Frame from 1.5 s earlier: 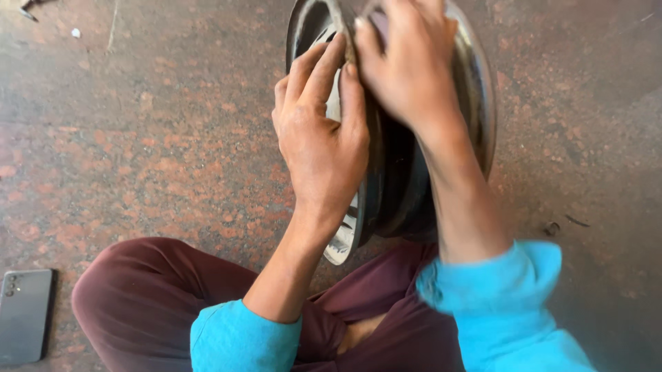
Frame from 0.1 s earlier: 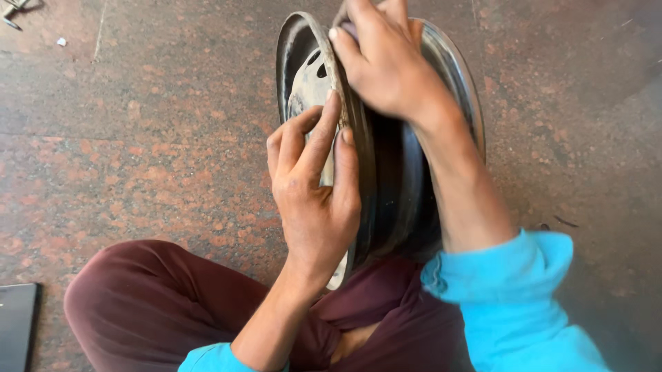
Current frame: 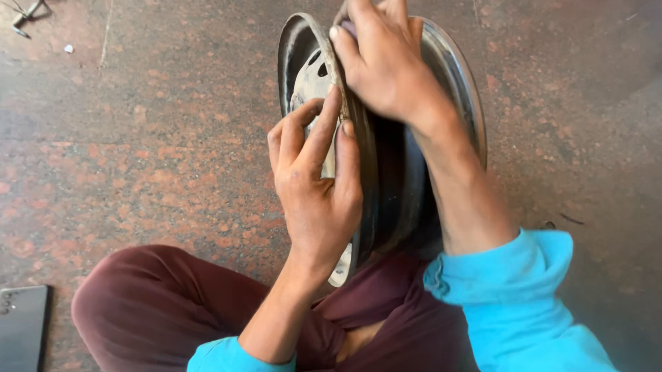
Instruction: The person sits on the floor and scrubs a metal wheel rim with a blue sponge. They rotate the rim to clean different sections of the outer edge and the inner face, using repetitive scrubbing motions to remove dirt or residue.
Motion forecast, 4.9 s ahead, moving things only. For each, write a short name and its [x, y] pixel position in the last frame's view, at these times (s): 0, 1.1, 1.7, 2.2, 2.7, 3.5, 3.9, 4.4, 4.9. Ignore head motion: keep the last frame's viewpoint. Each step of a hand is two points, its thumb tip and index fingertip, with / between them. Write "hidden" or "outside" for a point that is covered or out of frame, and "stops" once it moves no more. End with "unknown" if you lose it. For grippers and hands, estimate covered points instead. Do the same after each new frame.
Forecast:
metal wheel rim: [383, 139] [384, 139] [399, 166] [404, 165] [402, 164] [390, 156] [392, 150] [395, 153] [394, 157]
blue and maroon scrubbing pad: [346, 25] [375, 5] outside [376, 73] [384, 63] hidden hidden hidden [368, 75]
left hand: [346, 133]/[334, 89] [366, 166]/[361, 123] [390, 145]/[352, 97] [365, 136]/[323, 78] [353, 96]/[330, 41] [335, 49]/[326, 13] [331, 50]/[320, 16] [338, 61]/[328, 26] [342, 74]/[331, 34]
right hand: [335, 35]/[343, 28] outside [383, 7]/[382, 7] [384, 96]/[364, 80] [381, 113]/[361, 70] [395, 152]/[359, 112] [390, 90]/[347, 45] [390, 105]/[351, 64] [388, 96]/[363, 73]

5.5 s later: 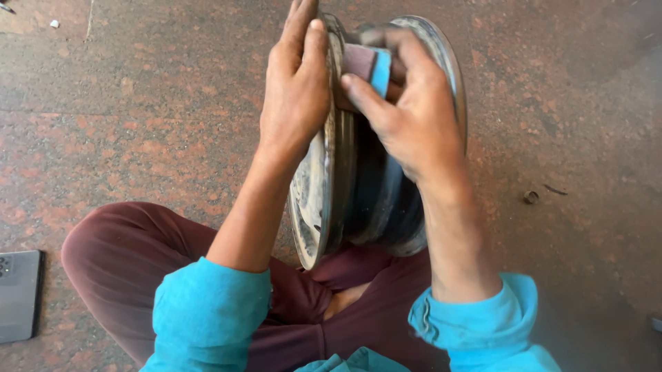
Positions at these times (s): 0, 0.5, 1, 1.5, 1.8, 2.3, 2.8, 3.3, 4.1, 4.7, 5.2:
metal wheel rim: [376, 139] [376, 132] [378, 125] [378, 126] [378, 125] [375, 122] [375, 121] [376, 118] [376, 119] [377, 108] [380, 112]
blue and maroon scrubbing pad: [364, 70] [355, 25] [353, 25] [356, 27] [374, 119] [376, 115] [378, 118] [377, 111] [359, 40] [370, 136] [376, 130]
left hand: [317, 26]/outside [319, 28]/outside [318, 16]/outside [321, 10]/outside [324, 19]/outside [317, 15]/outside [321, 24]/outside [315, 11]/outside [313, 7]/outside outside [315, 6]/outside
right hand: [346, 77]/[361, 50] [344, 28]/[350, 19] [340, 28]/[349, 14] [347, 35]/[357, 34] [354, 96]/[364, 97] [352, 98]/[363, 89] [356, 100]/[364, 98] [353, 92]/[362, 83] [342, 46]/[346, 41] [352, 112]/[360, 105] [360, 107]/[368, 105]

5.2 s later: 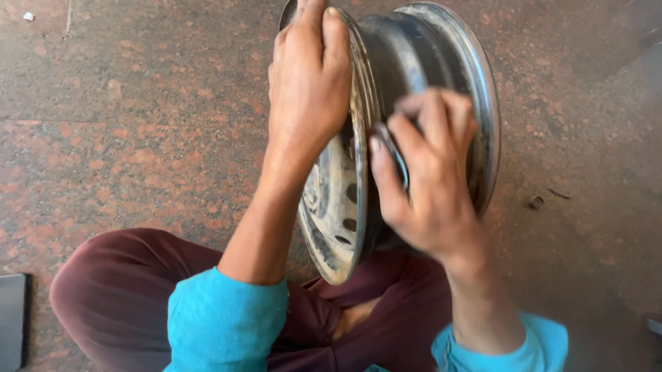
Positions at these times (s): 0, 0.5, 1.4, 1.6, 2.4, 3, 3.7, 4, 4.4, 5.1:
blue and maroon scrubbing pad: [391, 153] [390, 146] [367, 43] [394, 135] [394, 125] [395, 117] [386, 55] [397, 61] [383, 29] [393, 174]
left hand: [329, 18]/outside [327, 26]/outside [324, 10]/outside [330, 23]/outside [332, 23]/outside [331, 18]/[334, 4] [333, 34]/outside [343, 39]/outside [349, 51]/outside [333, 23]/[339, 1]
right hand: [375, 130]/[382, 126] [371, 127]/[379, 113] [362, 56]/[361, 37] [370, 118]/[381, 107] unknown

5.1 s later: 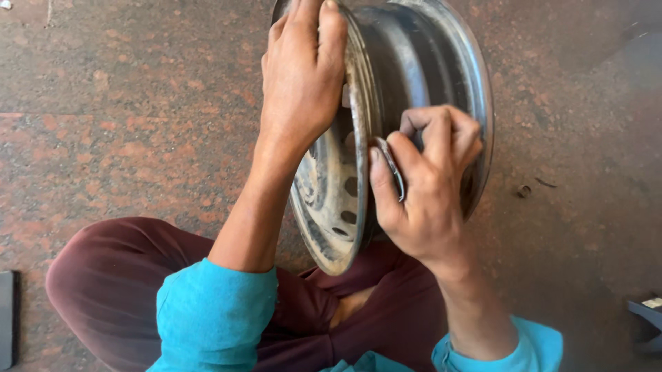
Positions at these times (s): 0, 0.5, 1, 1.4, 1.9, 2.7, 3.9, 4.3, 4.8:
metal wheel rim: [387, 124] [388, 124] [388, 132] [389, 125] [395, 140] [390, 106] [373, 113] stops
blue and maroon scrubbing pad: [390, 167] [378, 167] [381, 148] outside outside hidden hidden hidden hidden
left hand: [330, 12]/outside outside [323, 24]/outside [375, 132]/[362, 81] [402, 111]/[352, 54] outside outside outside outside
right hand: [371, 138]/[383, 136] [358, 146]/[370, 140] [364, 118]/[370, 109] outside outside [395, 148]/[353, 103] [391, 73]/[342, 19] [396, 110]/[352, 69] [402, 103]/[358, 56]

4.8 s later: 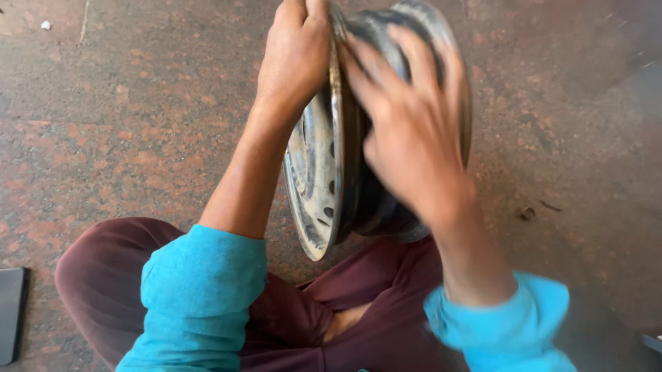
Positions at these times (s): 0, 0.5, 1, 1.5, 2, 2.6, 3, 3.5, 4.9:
right hand: [396, 113]/[355, 72] [394, 115]/[355, 75] [379, 88]/[356, 65] [380, 77]/[359, 54] [380, 79]/[364, 58] [400, 131]/[366, 106] [399, 105]/[350, 56] [391, 82]/[337, 28] [381, 127]/[346, 75]

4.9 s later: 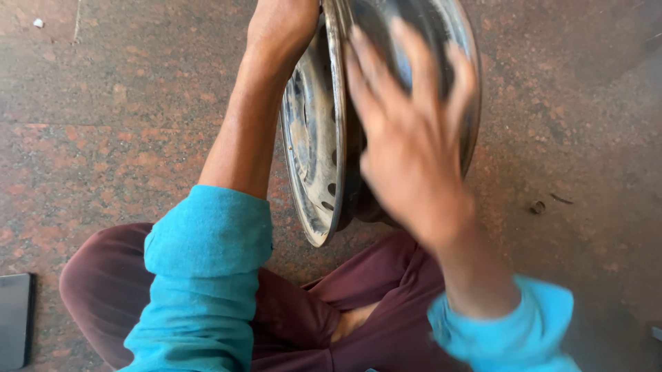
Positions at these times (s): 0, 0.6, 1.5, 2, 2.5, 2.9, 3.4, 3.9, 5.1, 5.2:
metal wheel rim: hidden [379, 120] [376, 148] [385, 148] [382, 142] [382, 138] [385, 136] [384, 138] [379, 141] [379, 146]
blue and maroon scrubbing pad: hidden hidden [360, 122] [360, 110] [351, 144] [353, 173] [354, 153] [361, 146] hidden hidden
right hand: [394, 124]/[355, 66] [389, 76]/[345, 21] [355, 124]/[366, 88] [350, 103]/[342, 103] [349, 133]/[341, 126] [356, 157]/[346, 147] [355, 150]/[351, 140] [360, 137]/[354, 134] [338, 65]/[345, 83] [329, 19]/[338, 41]

